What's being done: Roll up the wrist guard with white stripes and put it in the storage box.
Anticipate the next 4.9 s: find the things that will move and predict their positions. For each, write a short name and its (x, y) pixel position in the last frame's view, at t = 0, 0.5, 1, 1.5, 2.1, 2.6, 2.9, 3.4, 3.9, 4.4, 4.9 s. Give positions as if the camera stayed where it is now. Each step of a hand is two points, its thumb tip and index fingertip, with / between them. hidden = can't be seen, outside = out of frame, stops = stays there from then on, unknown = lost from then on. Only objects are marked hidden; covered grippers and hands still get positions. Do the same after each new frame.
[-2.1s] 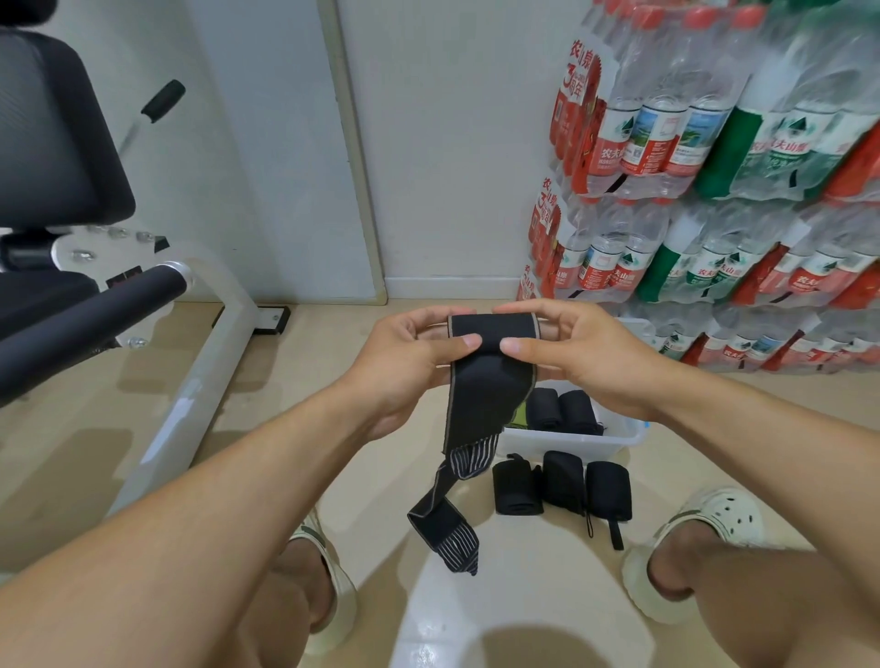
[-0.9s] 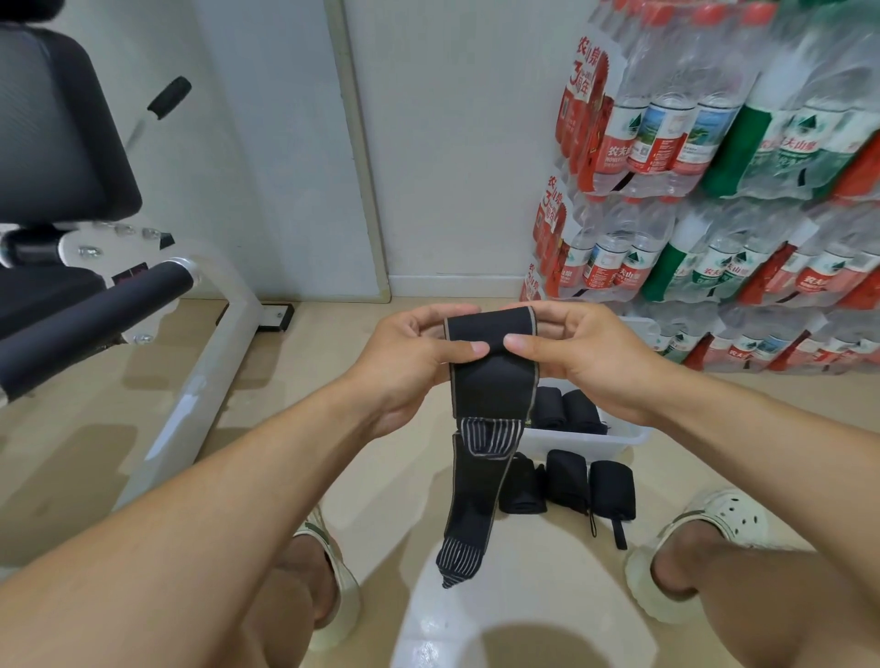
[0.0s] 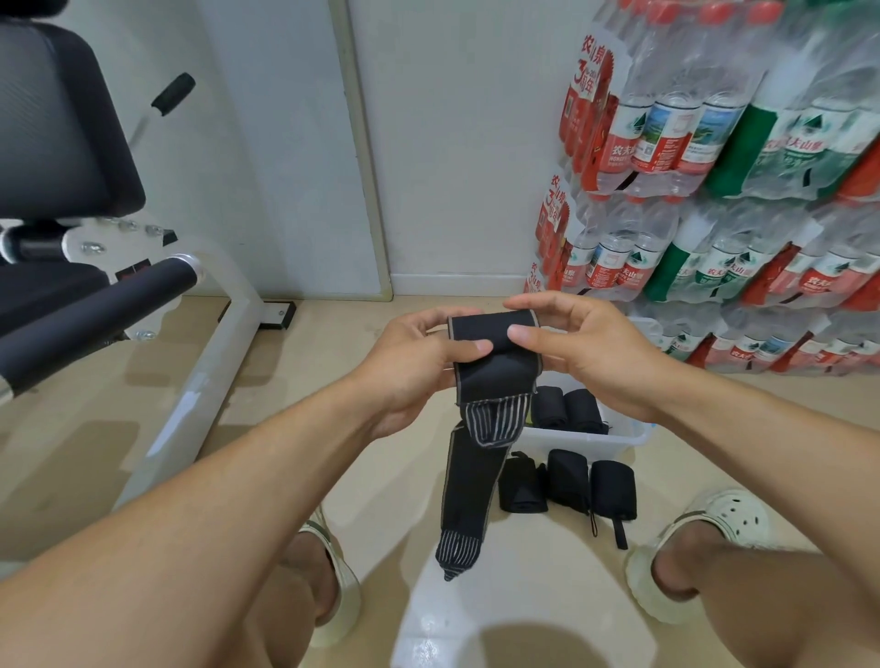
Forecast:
black wrist guard with white stripes: (492, 386) (496, 383) (495, 384) (494, 385) (491, 381) (483, 380) (487, 373) (479, 387) (480, 367) (488, 385) (481, 371)
left hand: (488, 348)/(484, 318) (488, 354)/(493, 326) (484, 326)/(496, 333) (489, 356)/(485, 320) (481, 317)/(502, 336) (488, 343)/(483, 311) (492, 350)/(480, 311) (476, 324)/(495, 324) (485, 346)/(484, 310) (486, 327)/(506, 326) (486, 355)/(486, 319)
right hand: (518, 336)/(504, 306) (512, 341)/(509, 311) (511, 353)/(507, 318) (511, 342)/(499, 323) (501, 353)/(502, 320) (507, 342)/(492, 310) (506, 345)/(500, 310) (498, 361)/(495, 316) (509, 353)/(496, 304) (504, 366)/(501, 310) (509, 339)/(494, 321)

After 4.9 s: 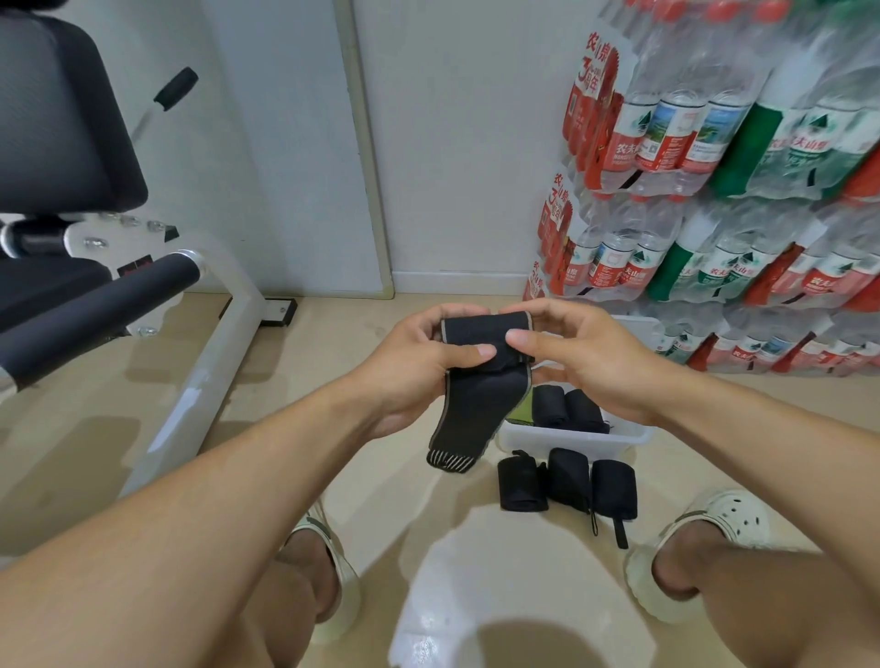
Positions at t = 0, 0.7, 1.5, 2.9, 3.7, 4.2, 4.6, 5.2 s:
black wrist guard with white stripes: (484, 369) (479, 380) (481, 387) (485, 369) (495, 369) (495, 370) (492, 375) (490, 366)
left hand: (490, 354)/(490, 317) (489, 346)/(487, 312) (492, 345)/(485, 321) (484, 326)/(491, 325) (486, 313)/(503, 327) (486, 343)/(494, 325) (485, 335)/(489, 326) (488, 345)/(482, 323)
right hand: (513, 337)/(497, 319) (510, 350)/(504, 311) (494, 341)/(498, 289) (506, 343)/(501, 301) (508, 337)/(504, 307) (513, 324)/(497, 315) (504, 347)/(498, 312) (505, 346)/(499, 312)

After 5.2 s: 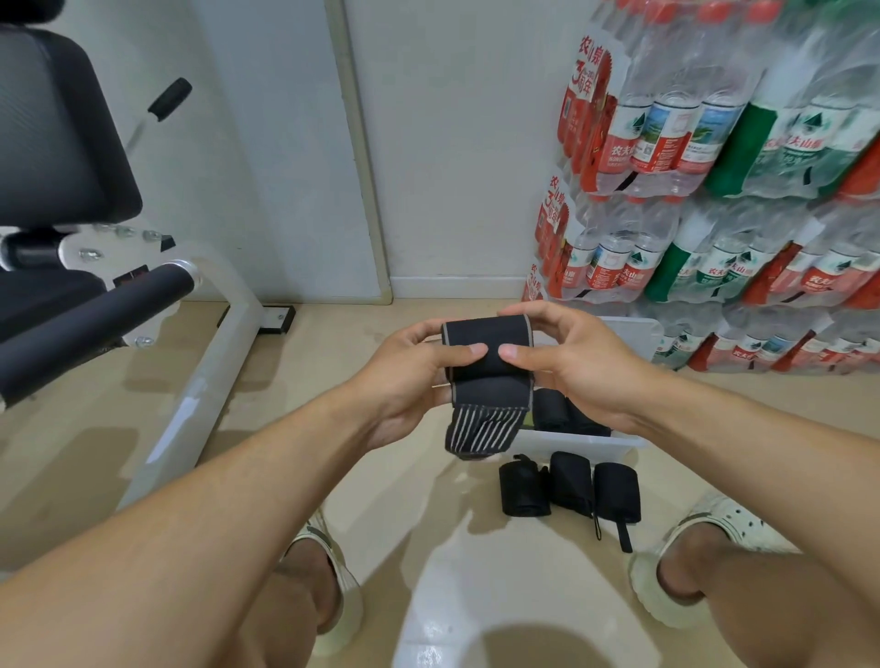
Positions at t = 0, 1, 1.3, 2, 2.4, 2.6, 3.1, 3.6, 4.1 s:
black wrist guard with white stripes: (488, 372) (489, 369) (489, 358) (488, 360) (494, 364) (497, 356) (538, 392) (574, 388) (567, 394)
left hand: (486, 350)/(479, 328) (485, 345)/(476, 325) (488, 353)/(476, 327) (488, 372)/(478, 328) (497, 363)/(492, 352) (507, 374)/(483, 338) (559, 406)/(533, 361) (604, 408)/(576, 377) (589, 411)/(581, 394)
right hand: (503, 351)/(496, 317) (500, 347)/(490, 328) (498, 347)/(496, 327) (501, 336)/(489, 331) (505, 362)/(498, 328) (512, 344)/(494, 338) (543, 396)/(533, 359) (581, 385)/(575, 342) (573, 382)/(568, 368)

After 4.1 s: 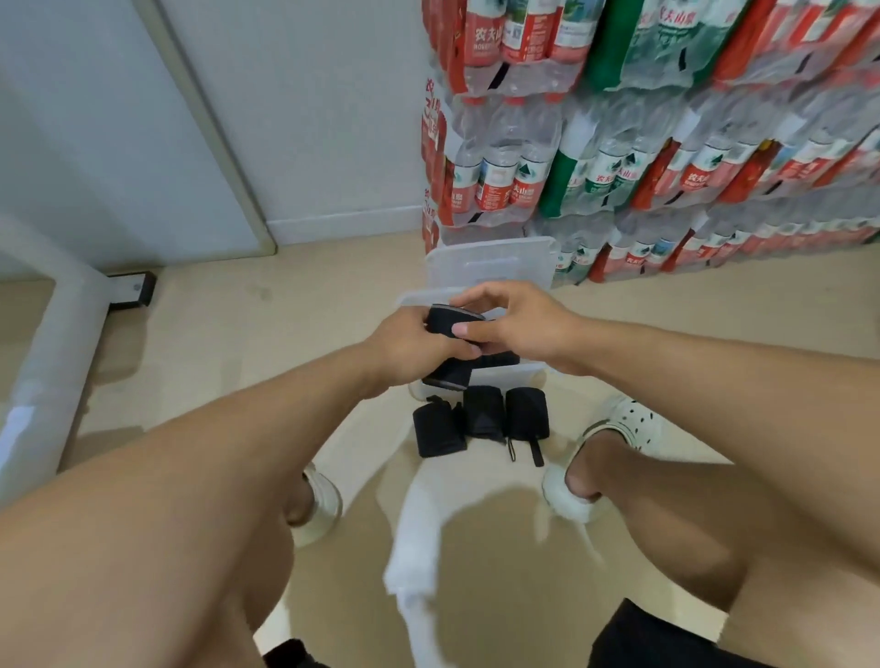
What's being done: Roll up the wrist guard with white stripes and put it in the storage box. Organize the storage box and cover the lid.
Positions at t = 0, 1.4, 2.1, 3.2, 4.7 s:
black wrist guard with white stripes: (451, 337) (431, 355) (375, 355) (395, 352) (423, 329)
rolled black wrist wrap with flat strap: (527, 413) (528, 409) (433, 345) (431, 370) hidden
left hand: (474, 353)/(467, 335) (443, 377)/(421, 357) (405, 380)/(381, 364) (418, 381)/(392, 363) (434, 352)/(403, 326)
right hand: (455, 324)/(450, 308) (516, 421)/(542, 405) (436, 371)/(433, 329) (442, 374)/(433, 364) (433, 322)/(406, 337)

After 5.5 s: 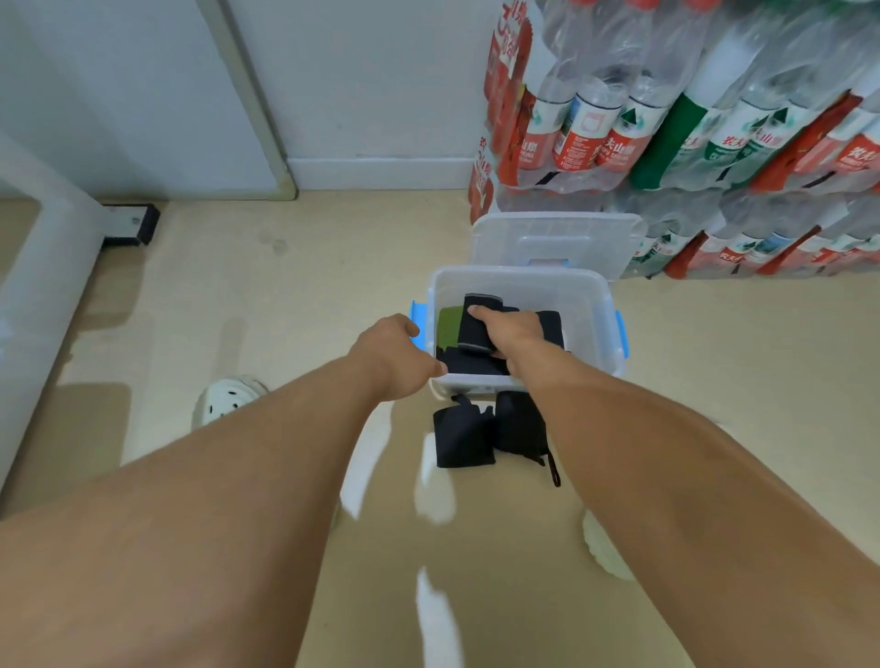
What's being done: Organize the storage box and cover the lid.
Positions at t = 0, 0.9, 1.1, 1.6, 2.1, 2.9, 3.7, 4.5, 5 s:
black wrist guard with white stripes: (480, 322) (458, 312) stops
rolled black wrist wrap with thin loop: (518, 423) (518, 423) (518, 423) (519, 422) (519, 458) (526, 358) (561, 374) (547, 368) (547, 368)
rolled black wrist wrap with short tab: (463, 437) (463, 437) (463, 437) (463, 437) (463, 437) (463, 437) (463, 437) (442, 451) (451, 379)
left hand: (444, 362)/(412, 327) (477, 361)/(457, 332) (477, 372)/(461, 350) (479, 374)/(467, 362) (486, 361)/(474, 345) (461, 359)/(444, 339) (471, 360)/(456, 340) (450, 359)/(435, 351) (420, 292)/(401, 286)
right hand: (461, 304)/(484, 320) (593, 348)/(584, 350) (564, 385)/(573, 378) (503, 409)/(544, 426) (506, 468)/(530, 450) (531, 373)/(524, 362) (479, 354)/(482, 364) (424, 445)/(464, 439) (445, 407)/(466, 350)

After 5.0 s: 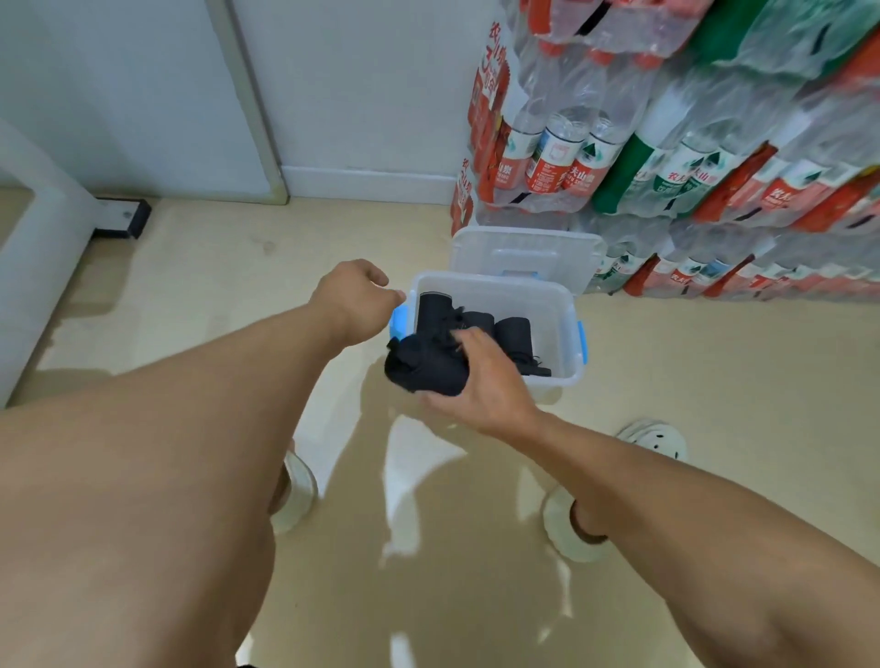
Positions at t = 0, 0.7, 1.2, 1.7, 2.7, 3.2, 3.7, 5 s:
rolled black wrist wrap with short tab: (428, 364) (475, 328) (480, 326) (480, 326) hidden hidden hidden hidden
translucent box lid with blue handle: (525, 256) (525, 256) (522, 251) (524, 263) (502, 322) (501, 324) (498, 325) (484, 312)
left hand: (404, 287)/(386, 282) (429, 345)/(417, 341) (468, 329)/(458, 319) (448, 325)/(429, 312) (413, 337)/(396, 318) (436, 324)/(399, 320) (415, 339)/(402, 342) (412, 330)/(401, 325)
right hand: (421, 393)/(443, 344) (476, 313)/(500, 333) (537, 258)/(535, 225) (536, 262)/(530, 243) (476, 377)/(478, 357) (567, 324)/(570, 346) (572, 325)/(578, 328) (556, 317)/(562, 312)

